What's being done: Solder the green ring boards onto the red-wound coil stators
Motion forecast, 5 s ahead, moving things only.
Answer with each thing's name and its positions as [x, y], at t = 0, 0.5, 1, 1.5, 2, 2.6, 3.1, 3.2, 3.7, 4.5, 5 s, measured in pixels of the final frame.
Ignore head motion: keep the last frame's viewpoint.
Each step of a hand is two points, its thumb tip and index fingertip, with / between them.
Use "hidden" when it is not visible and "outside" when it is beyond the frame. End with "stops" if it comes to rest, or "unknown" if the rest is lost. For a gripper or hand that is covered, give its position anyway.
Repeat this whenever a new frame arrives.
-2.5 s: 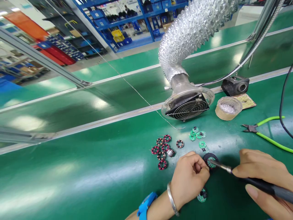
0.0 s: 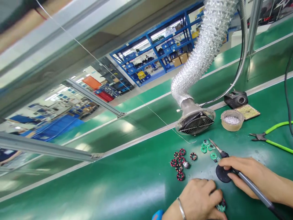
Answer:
soldering iron: [241, 175] [234, 157] [239, 165] [245, 175] [244, 170] [248, 168] [245, 174] [245, 174] [245, 178] [245, 164] [243, 169]
stator with green ring board: hidden [159, 120] [127, 141] stops
stator with green ring board: [221, 206] [173, 173] [128, 142] stops
red-wound coil stator: [186, 165] [186, 165] [185, 166] [208, 182] [212, 186] [215, 185] [222, 171] [223, 171] [221, 169] [224, 171] [224, 171]
green ring board: [213, 156] [213, 156] [213, 156] [213, 156] [213, 156] [213, 156] [213, 156] [213, 156] [213, 156] [211, 157] [215, 163]
left hand: outside/[219, 197] [164, 122]/[161, 124] [185, 168]/[186, 160] [224, 196]/[206, 183] [213, 195]/[216, 176] [222, 197]/[219, 181] [228, 180]/[224, 168] [223, 177]/[224, 174] [221, 179]/[223, 176] [210, 159]/[214, 158] [214, 159]/[208, 154]
right hand: [233, 172]/[219, 167] [232, 164]/[221, 158] unknown

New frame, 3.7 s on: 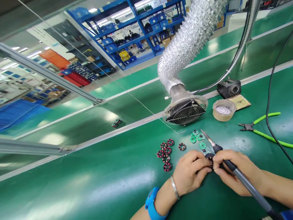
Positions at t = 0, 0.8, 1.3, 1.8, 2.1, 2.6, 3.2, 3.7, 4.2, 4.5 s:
soldering iron: [233, 168] [234, 154] [232, 160] [233, 168] [232, 169] [228, 164] [226, 161] [229, 171] [245, 173] [247, 182]
green ring board: [203, 146] [201, 148] [204, 154] [210, 158] [210, 159] [210, 163] [210, 161] [209, 158] [211, 161] [210, 161]
left hand: [209, 169]/[211, 166] [199, 150]/[203, 149] [203, 151]/[197, 145] [211, 156]/[202, 149] [208, 160]/[201, 149] [202, 167]/[203, 166] [207, 165]/[207, 168] [204, 165]/[206, 168] stops
right hand: [220, 167]/[214, 164] [222, 149]/[215, 144] [218, 157]/[213, 150] [216, 163]/[212, 158] [215, 163]/[210, 159] [216, 164]/[208, 158] [215, 164]/[206, 158] [219, 168]/[208, 166] [235, 174]/[220, 162] [235, 177]/[225, 175]

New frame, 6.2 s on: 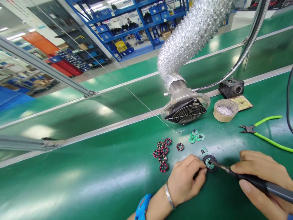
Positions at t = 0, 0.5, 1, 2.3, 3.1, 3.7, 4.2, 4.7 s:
soldering iron: [253, 180] [229, 171] [230, 179] [246, 180] [247, 169] [230, 172] [230, 180] [229, 181]
left hand: [202, 170]/[206, 172] [203, 170]/[207, 173] [205, 169]/[204, 172] [203, 170]/[204, 175] [213, 174]/[207, 163] [207, 170]/[208, 172] [204, 170]/[204, 176] [203, 171]/[202, 178]
right hand: [245, 182]/[235, 177] [216, 163]/[205, 159] [218, 170]/[204, 168] [239, 177]/[227, 177] [232, 165]/[221, 155] [215, 163]/[205, 159] [218, 170]/[204, 169] [216, 173]/[203, 168]

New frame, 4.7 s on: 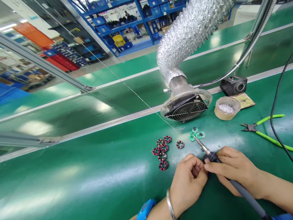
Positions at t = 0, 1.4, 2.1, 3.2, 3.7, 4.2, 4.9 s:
soldering iron: [230, 180] [247, 180] [246, 180] [230, 169] [232, 167] [232, 168] [235, 162]
red-wound coil stator: hidden [210, 162] [210, 162] [210, 162] [210, 163] [210, 162] [207, 193]
green ring board: hidden [210, 161] [210, 161] [211, 162] [212, 163] [211, 161] [208, 193]
left hand: [203, 170]/[203, 176] [202, 170]/[204, 174] [202, 169]/[204, 174] [204, 168]/[206, 169] [205, 166]/[207, 167] [210, 169]/[214, 168] [199, 193]/[206, 188]
right hand: [217, 171]/[204, 167] [239, 179]/[230, 181] [239, 178]/[230, 183] [217, 164]/[209, 161] [216, 165]/[211, 160] [217, 165]/[209, 162] [219, 155]/[212, 152]

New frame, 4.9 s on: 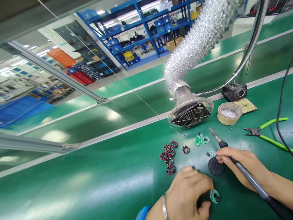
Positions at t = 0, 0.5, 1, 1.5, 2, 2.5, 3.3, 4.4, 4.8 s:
soldering iron: [239, 165] [239, 166] [239, 169] [238, 176] [249, 168] [248, 164] [240, 169] [235, 175] [235, 180]
red-wound coil stator: [186, 149] [191, 154] [214, 165] [218, 167] [218, 166] [219, 166] [217, 167] hidden hidden
green ring board: [210, 153] [210, 153] [210, 153] [210, 153] [210, 153] [208, 154] [218, 165] [217, 168] [216, 166]
left hand: [206, 197]/[213, 191] [193, 161]/[194, 151] [216, 171]/[219, 163] [211, 170]/[215, 173] [215, 174]/[218, 180] [207, 155]/[209, 153] [218, 181]/[225, 181] [212, 170]/[212, 173] [210, 169]/[212, 172]
right hand: [224, 158]/[217, 155] [224, 158]/[217, 157] [225, 158]/[219, 159] [225, 170]/[219, 167] [229, 165]/[229, 163] [228, 158]/[226, 153] [227, 166]/[220, 164] [226, 171]/[214, 171] [227, 175]/[214, 174]

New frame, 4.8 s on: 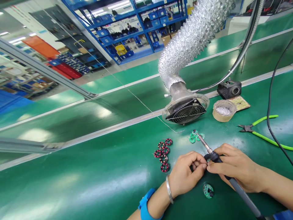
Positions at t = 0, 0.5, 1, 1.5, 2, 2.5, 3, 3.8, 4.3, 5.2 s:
soldering iron: [228, 175] [249, 182] [248, 187] [248, 187] [228, 173] [229, 178] [234, 175] [248, 179] [249, 174] [226, 172]
left hand: [204, 165]/[206, 169] [204, 168]/[207, 169] [204, 168]/[207, 168] [204, 167]/[207, 167] [204, 168]/[206, 168] [208, 170]/[205, 172] [204, 170]/[205, 172] [203, 171]/[206, 173] [203, 170]/[205, 172] [208, 171]/[207, 163]
right hand: [220, 171]/[208, 171] [242, 180]/[226, 171] [238, 182]/[226, 180] [240, 182]/[227, 181] [218, 163]/[205, 161] [219, 170]/[205, 166] [224, 169]/[209, 160] [238, 181]/[227, 177] [243, 179]/[230, 170] [216, 166]/[205, 161]

